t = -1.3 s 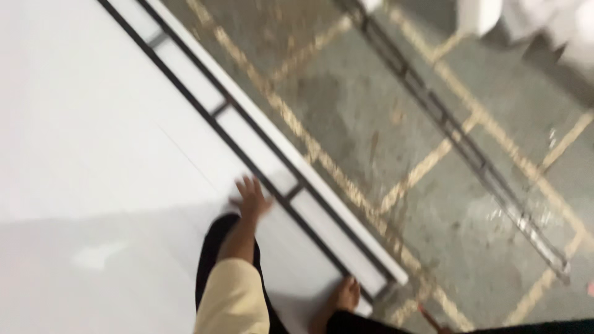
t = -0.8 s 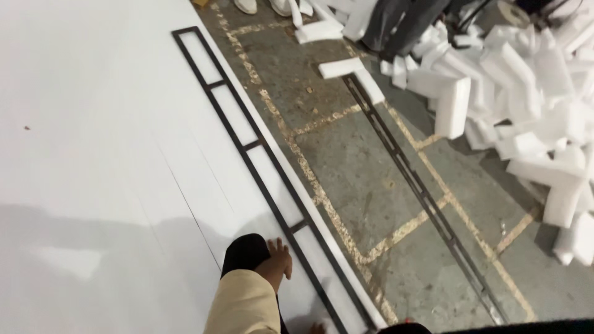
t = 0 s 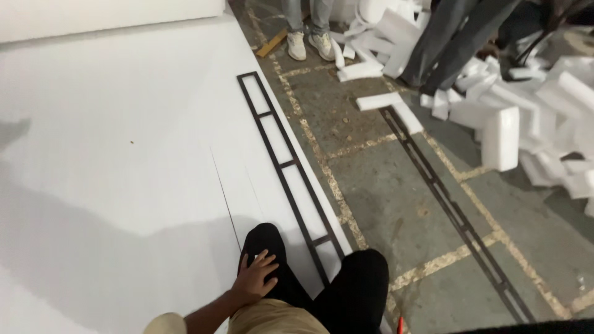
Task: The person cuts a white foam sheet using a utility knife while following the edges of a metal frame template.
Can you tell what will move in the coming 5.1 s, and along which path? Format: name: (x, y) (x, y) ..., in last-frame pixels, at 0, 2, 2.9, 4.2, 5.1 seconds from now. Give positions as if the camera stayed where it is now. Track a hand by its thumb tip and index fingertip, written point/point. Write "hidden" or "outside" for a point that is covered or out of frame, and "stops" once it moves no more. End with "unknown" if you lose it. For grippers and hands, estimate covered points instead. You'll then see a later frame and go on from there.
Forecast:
black ladder-shaped metal frame: (297, 184) (297, 184) (295, 177) (193, 238) (198, 309)
red utility knife: (401, 324) hidden outside (365, 194) (339, 216)
left hand: (275, 281)/(276, 267) (240, 252)/(224, 241) (322, 238)/(322, 243) (232, 233)/(242, 235) (187, 217)/(175, 205)
right hand: (397, 303)/(401, 307) outside outside (356, 194)/(357, 200) (333, 222)/(340, 225)

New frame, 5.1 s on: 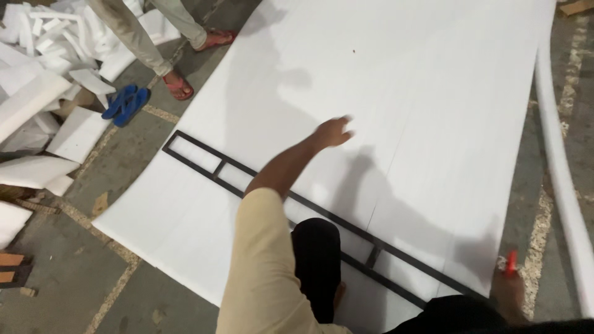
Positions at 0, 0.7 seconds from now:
red utility knife: (511, 262) (484, 271)
left hand: (355, 140)/(352, 124) (289, 239)/(288, 221)
right hand: (496, 261)/(502, 272) (474, 273)/(485, 282)

